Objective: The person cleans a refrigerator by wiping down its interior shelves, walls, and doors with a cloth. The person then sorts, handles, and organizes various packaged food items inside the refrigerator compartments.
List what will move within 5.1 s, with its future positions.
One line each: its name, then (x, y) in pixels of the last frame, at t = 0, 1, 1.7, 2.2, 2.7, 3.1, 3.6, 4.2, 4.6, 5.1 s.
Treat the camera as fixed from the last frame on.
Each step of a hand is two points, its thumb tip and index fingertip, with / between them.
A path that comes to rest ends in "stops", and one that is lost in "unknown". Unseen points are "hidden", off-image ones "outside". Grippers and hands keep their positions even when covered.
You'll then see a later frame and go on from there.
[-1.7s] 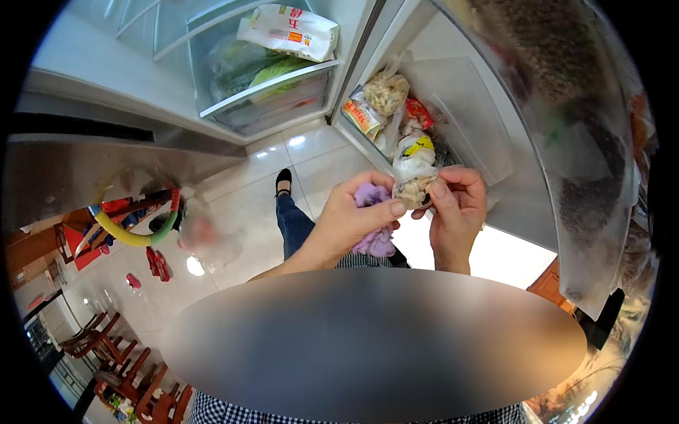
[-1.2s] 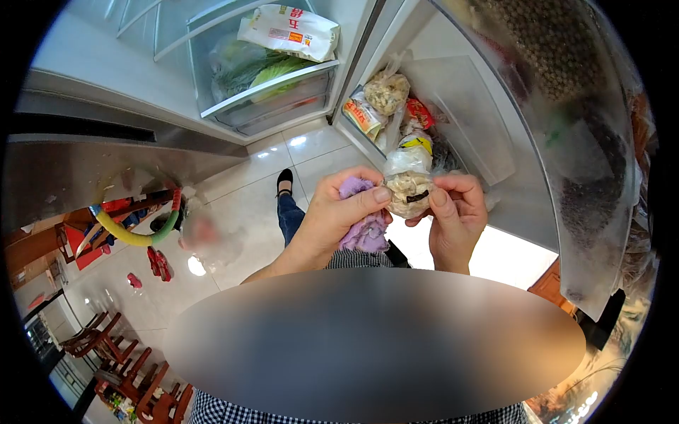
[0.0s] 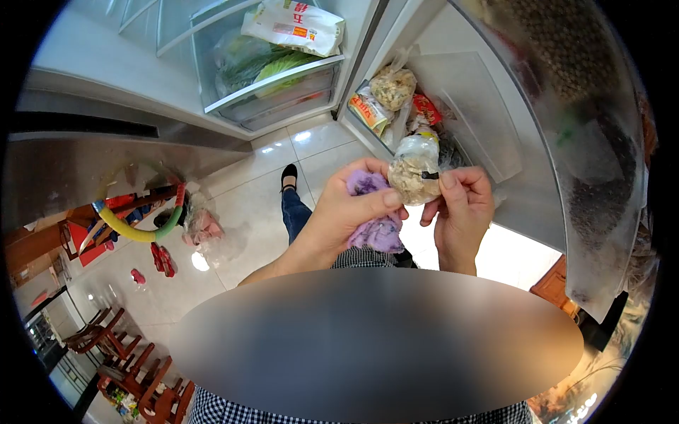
purple cleaning cloth: (373, 215) (366, 214) (380, 190) (381, 181) (390, 177) (373, 167) (360, 163) (358, 209) (357, 187) (365, 198)
smiley-face plastic bag of dried slices: (415, 172) (414, 200) (410, 181) (409, 181) (412, 177) (400, 157) (405, 159) (429, 177) (408, 167) (389, 190)
left hand: (397, 188)/(394, 179) (380, 199)/(386, 183) (395, 187)/(401, 167) (401, 179)/(402, 165) (401, 171)/(404, 157) (380, 127)/(382, 121) (369, 132)/(371, 127) (379, 202)/(382, 191) (375, 166)/(375, 161) (369, 170)/(375, 159)
right hand: (447, 175)/(446, 178) (445, 174)/(441, 172) (417, 182)/(423, 162) (422, 173)/(424, 154) (422, 185)/(431, 141) (430, 187)/(429, 165) (427, 169)/(431, 165) (448, 159)/(451, 148) (461, 167)/(448, 160) (391, 201)/(395, 168)

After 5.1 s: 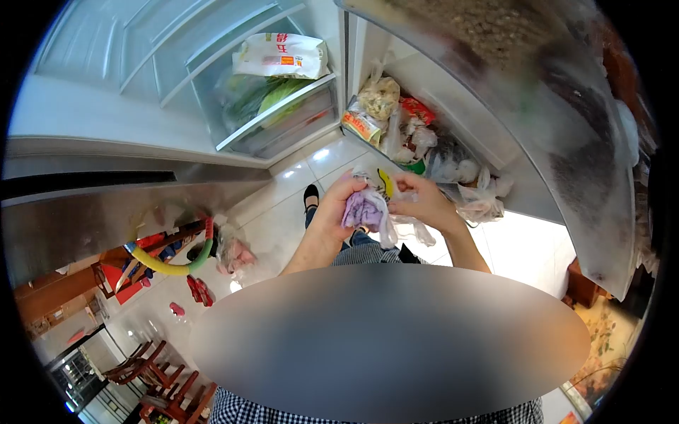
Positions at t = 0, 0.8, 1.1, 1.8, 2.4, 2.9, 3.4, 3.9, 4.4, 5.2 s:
purple cleaning cloth: (364, 209) (363, 219) (353, 233) (251, 238) (237, 233) (234, 227) (239, 224) (239, 217) (295, 217) (338, 208)
smiley-face plastic bag of dried slices: (386, 197) (400, 200) (391, 201) (287, 190) (259, 182) (255, 177) (260, 172) (265, 162) (304, 163) (339, 169)
left hand: (362, 183)/(368, 171) (368, 185)/(372, 178) (366, 213)/(367, 186) (257, 217)/(273, 174) (233, 209)/(255, 176) (233, 200)/(251, 166) (238, 193)/(259, 164) (235, 187)/(253, 157) (307, 191)/(307, 150) (303, 139)/(356, 154)
right hand: (390, 208)/(389, 176) (424, 167)/(410, 164) (422, 164)/(409, 161) (314, 155)/(307, 129) (298, 132)/(296, 108) (274, 171)/(273, 165) (278, 166)/(281, 160) (302, 152)/(315, 115) (291, 182)/(310, 135) (356, 179)/(345, 160)

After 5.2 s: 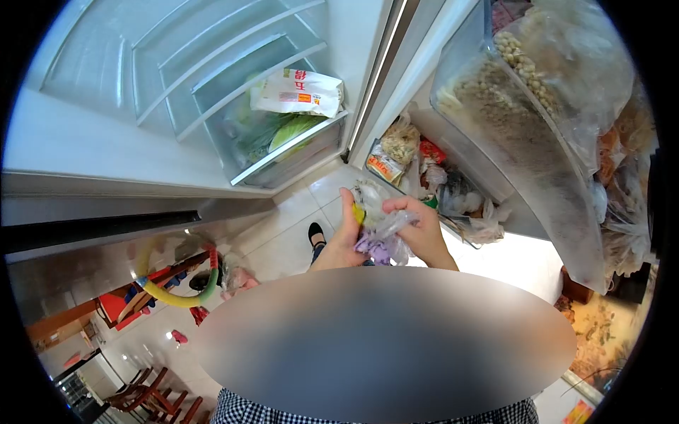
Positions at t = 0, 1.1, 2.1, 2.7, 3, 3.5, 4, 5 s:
purple cleaning cloth: (377, 248) hidden (368, 242) (379, 247) (374, 240) (370, 244) (367, 248) (393, 243)
smiley-face plastic bag of dried slices: (378, 215) (374, 215) (378, 208) (392, 218) (398, 216) (391, 218) (386, 219) (418, 235)
clear bag of dark dried food: (412, 176) (412, 176) (412, 176) (412, 176) (412, 176) (412, 176) (413, 177) (427, 188)
left hand: (344, 188)/(388, 199) (365, 215)/(359, 204) (380, 201)/(381, 196) (399, 222)/(390, 203) (396, 216)/(387, 199) (393, 239)/(402, 215) (384, 225)/(380, 216) (416, 219)/(407, 188)
right hand: (395, 224)/(385, 208) (399, 230)/(390, 222) (390, 217)/(391, 209) (397, 213)/(401, 211) (412, 221)/(417, 213) (403, 237)/(407, 235) (421, 186)/(440, 171) (463, 192)/(455, 177)

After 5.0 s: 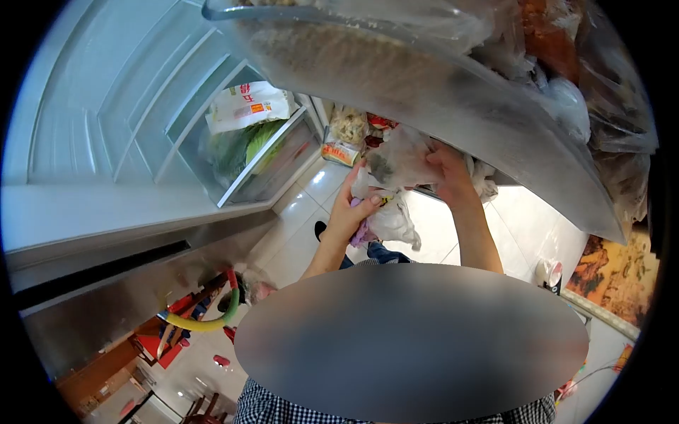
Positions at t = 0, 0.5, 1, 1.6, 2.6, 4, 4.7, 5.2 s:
purple cleaning cloth: (361, 230) (365, 263) (349, 276) (334, 251) (233, 169) (267, 198) (322, 201) (371, 202)
smiley-face plastic bag of dried slices: (387, 215) (387, 246) (369, 254) (342, 243) (221, 149) (214, 161) stops
clear bag of dark dried food: (397, 161) (398, 180) (386, 187) (326, 209) (206, 148) (207, 171) stops
knotted clear bag of pale dried pieces: (348, 124) (348, 124) (348, 124) (348, 124) (350, 122) (226, 145) stops
orange and white food packet: (341, 153) (341, 153) (341, 153) (341, 153) (341, 153) (346, 148) (384, 148) (378, 166)
left hand: (377, 200)/(365, 168) (385, 222)/(384, 192) (357, 239)/(349, 219) (341, 226)/(334, 209) (219, 155)/(212, 166) (260, 185)/(252, 181) (323, 183)/(320, 175) (373, 175)/(373, 170)
right hand: (430, 155)/(420, 141) (429, 158)/(403, 149) (429, 163)/(412, 144) (347, 245)/(338, 228) (345, 133)/(370, 111) (350, 154)/(363, 142) (394, 146)/(398, 139) (389, 162)/(390, 154)

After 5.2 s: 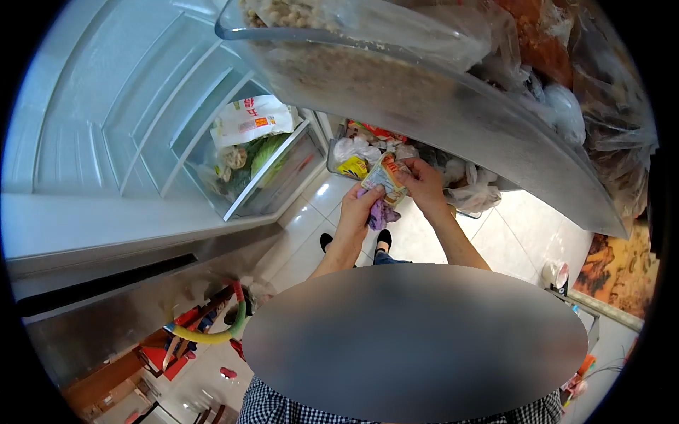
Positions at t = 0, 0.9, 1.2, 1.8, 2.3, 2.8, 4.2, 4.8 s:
purple cleaning cloth: (381, 213) (395, 217) (436, 218) (428, 193) (420, 204) (429, 218) hidden (433, 201)
orange and white food packet: (386, 177) (357, 171) stops
translucent plastic bag of brown food: (474, 194) (464, 199) (459, 205) (454, 192) (447, 201) (452, 211) stops
left hand: (382, 186)/(382, 181) (407, 212)/(400, 188) (440, 217)/(445, 198) (441, 174)/(438, 174) (427, 206)/(430, 199) (426, 218)/(437, 212) (422, 214)/(434, 203) (448, 183)/(442, 175)
right hand: (397, 173)/(398, 164) (471, 205)/(487, 183) (478, 218)/(488, 206) (482, 198)/(494, 181) (480, 214)/(485, 201) (484, 190)/(486, 180) (496, 168)/(493, 156) (483, 169)/(475, 161)

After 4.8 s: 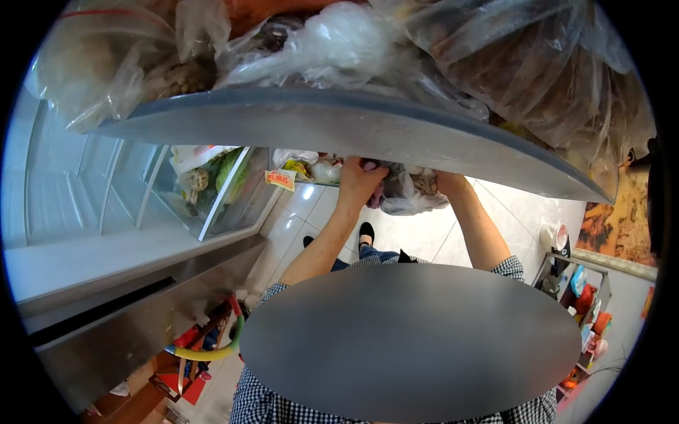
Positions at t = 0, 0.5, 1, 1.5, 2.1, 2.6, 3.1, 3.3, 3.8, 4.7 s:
purple cleaning cloth: (375, 189) (377, 188) (354, 188) (310, 171) (302, 177) (291, 172) (323, 179) (323, 176) (317, 185) (296, 175)
translucent plastic bag of brown food: (412, 192) (404, 197) (400, 192) (401, 190) (384, 184) hidden hidden hidden (396, 182) hidden
left hand: (387, 167)/(381, 160) (377, 186)/(373, 175) (357, 158)/(356, 147) (327, 144)/(325, 137) (316, 133)/(314, 131) (311, 135)/(310, 137) (339, 155)/(336, 157) (340, 151)/(337, 152) (340, 163)/(334, 155) (305, 150)/(308, 139)
right hand: (433, 144)/(425, 137) (396, 180)/(394, 162) (393, 163)/(393, 149) (423, 166)/(425, 152) (417, 177)/(418, 161) (421, 147)/(425, 135) (396, 143)/(400, 132) (391, 141)/(395, 130) (410, 143)/(414, 131) (375, 172)/(391, 137)

